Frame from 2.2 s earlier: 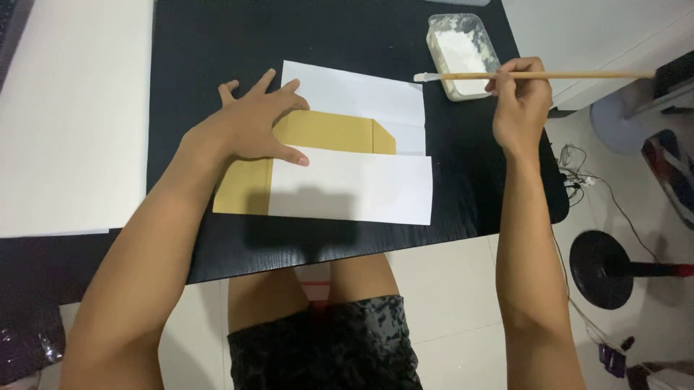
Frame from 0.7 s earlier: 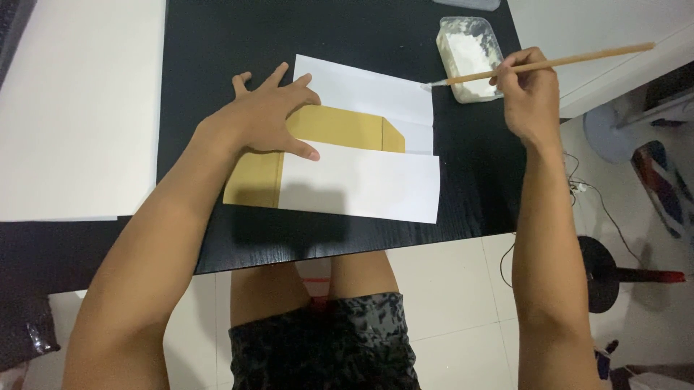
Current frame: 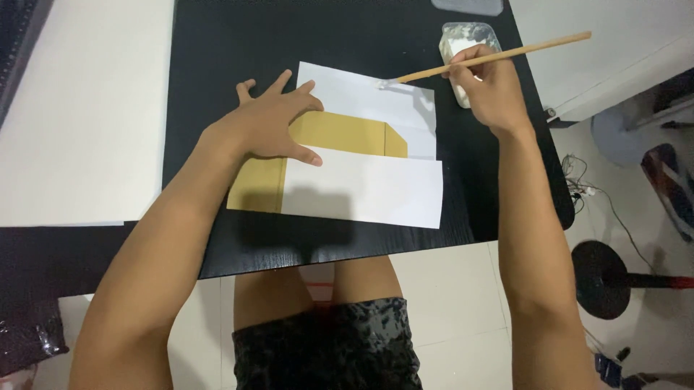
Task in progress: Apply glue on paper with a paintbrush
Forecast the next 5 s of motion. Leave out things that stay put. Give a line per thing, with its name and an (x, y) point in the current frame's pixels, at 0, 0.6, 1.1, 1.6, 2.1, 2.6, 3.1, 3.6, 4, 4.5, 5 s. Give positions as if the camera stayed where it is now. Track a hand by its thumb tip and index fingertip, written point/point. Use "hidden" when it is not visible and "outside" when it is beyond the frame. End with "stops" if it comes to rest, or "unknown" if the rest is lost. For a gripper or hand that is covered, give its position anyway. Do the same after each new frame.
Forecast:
wooden paintbrush: (487, 58) (547, 58) (492, 45) (529, 59) (560, 66) (487, 58) (619, 61) (571, 60) (563, 66) stops
right hand: (453, 63)/(451, 68) (506, 69)/(505, 73) (461, 47)/(455, 54) (490, 64)/(484, 76) (521, 67)/(516, 74) (458, 62)/(454, 63) (587, 48)/(574, 49) (554, 47)/(552, 48) (537, 63)/(532, 63) (538, 68)/(530, 66) (543, 66)/(535, 66)

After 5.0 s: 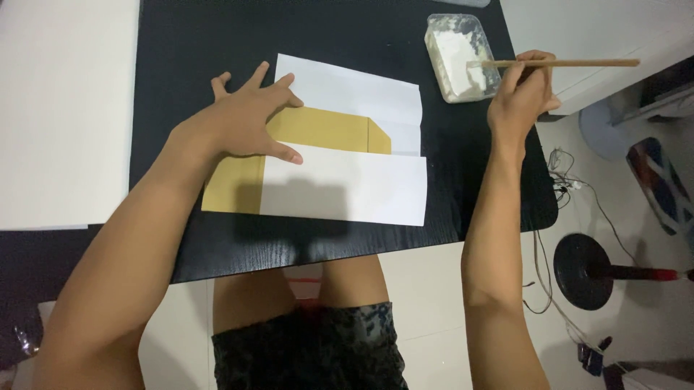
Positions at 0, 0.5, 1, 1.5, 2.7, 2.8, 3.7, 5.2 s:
wooden paintbrush: (552, 63) (471, 33) (405, 16) (382, 5) (310, 2) (299, 1) outside (391, 26)
right hand: (528, 63)/(520, 63) (438, 36)/(433, 38) (372, 21)/(365, 26) (348, 11)/(345, 20) (312, 15)/(311, 20) (302, 13)/(300, 23) (339, 7)/(343, 16) (373, 29)/(371, 35)

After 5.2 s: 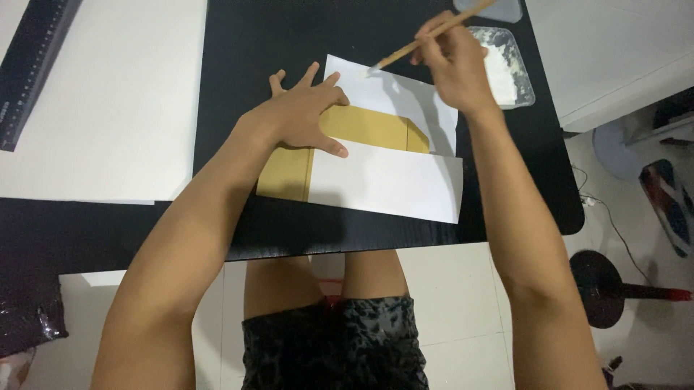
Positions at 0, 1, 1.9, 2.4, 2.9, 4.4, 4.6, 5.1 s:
wooden paintbrush: (439, 30) (363, 21) (536, 56) (574, 56) (473, 46) (601, 88) (605, 57) (603, 53)
left hand: (345, 156)/(345, 110) (348, 158)/(348, 109) (343, 162)/(338, 113) (344, 165)/(330, 115) (342, 167)/(329, 117) (340, 165)/(331, 104) (337, 167)/(330, 96) (339, 163)/(330, 94)
right hand: (422, 33)/(419, 38) (370, 16)/(363, 23) (525, 56)/(517, 58) (539, 50)/(537, 54) (439, 47)/(437, 52) (593, 76)/(585, 78) (582, 52)/(575, 53) (570, 56)/(564, 57)

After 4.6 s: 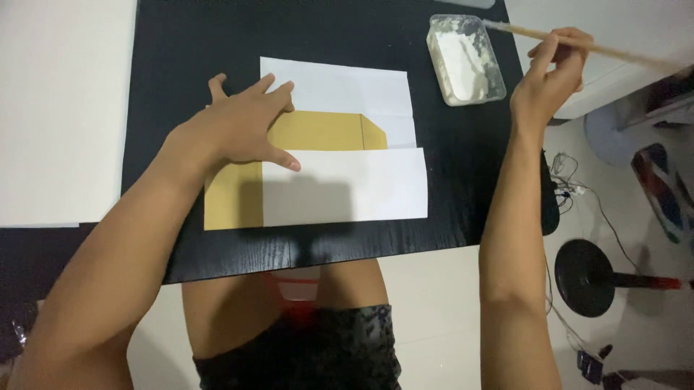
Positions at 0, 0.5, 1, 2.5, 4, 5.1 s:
wooden paintbrush: (580, 44) (579, 40) (583, 48) (509, 51) (500, 51) (506, 57)
right hand: (556, 40)/(549, 40) (545, 44)/(539, 45) (555, 48)/(547, 49) (476, 53)/(471, 56) (467, 50)/(462, 50) (475, 55)/(469, 57)

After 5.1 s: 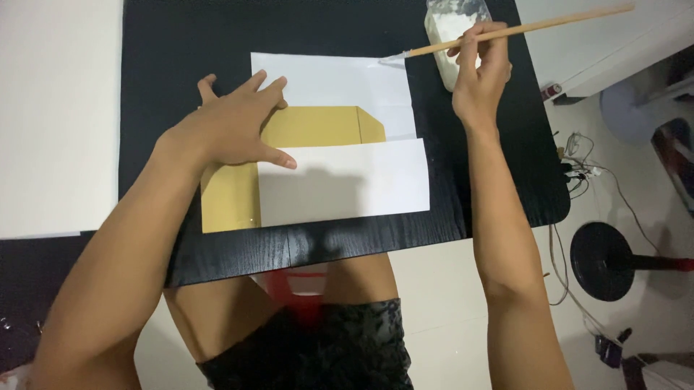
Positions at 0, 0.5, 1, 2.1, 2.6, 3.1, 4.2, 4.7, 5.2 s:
wooden paintbrush: (506, 32) (506, 31) (526, 34) (500, 25) (521, 19) (428, 17) (512, 19) (452, 36) outside
left hand: (297, 166)/(284, 87) (296, 167)/(284, 89) (296, 167)/(283, 94) (296, 167)/(283, 94) (296, 167)/(284, 98) (299, 169)/(285, 89) (298, 171)/(285, 107) (303, 173)/(286, 123) (302, 172)/(291, 107)
right hand: (473, 33)/(467, 35) (469, 36)/(465, 37) (492, 31)/(485, 38) (461, 33)/(455, 37) (484, 16)/(479, 25) (392, 18)/(390, 29) (469, 30)/(464, 38) (422, 31)/(415, 38) (432, 4)/(428, 13)

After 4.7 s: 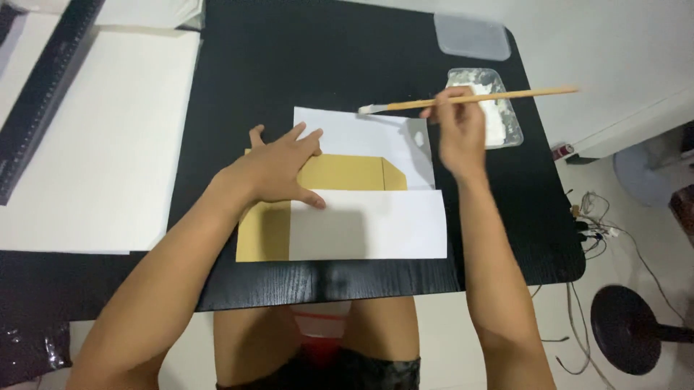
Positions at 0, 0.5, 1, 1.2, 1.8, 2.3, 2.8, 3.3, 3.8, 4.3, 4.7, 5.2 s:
wooden paintbrush: (468, 99) (495, 69) (441, 99) (442, 102) (455, 106) (458, 111) (456, 115) (468, 108) (485, 103) (489, 96) (439, 65) (354, 59)
left hand: (330, 206)/(318, 162) (329, 205)/(323, 148) (328, 207)/(322, 136) (328, 206)/(322, 139) (332, 211)/(319, 165) (332, 211)/(320, 167) (330, 213)/(319, 169) (328, 214)/(320, 171) (332, 215)/(320, 170) (332, 212)/(321, 163) (330, 209)/(322, 142) (327, 203)/(320, 151)
right hand: (443, 93)/(436, 98) (453, 73)/(449, 80) (415, 101)/(411, 102) (416, 102)/(412, 105) (424, 108)/(417, 108) (426, 104)/(419, 110) (426, 117)/(421, 115) (441, 110)/(435, 107) (451, 100)/(448, 105) (451, 93)/(444, 103) (406, 85)/(406, 98) (338, 70)/(344, 83)

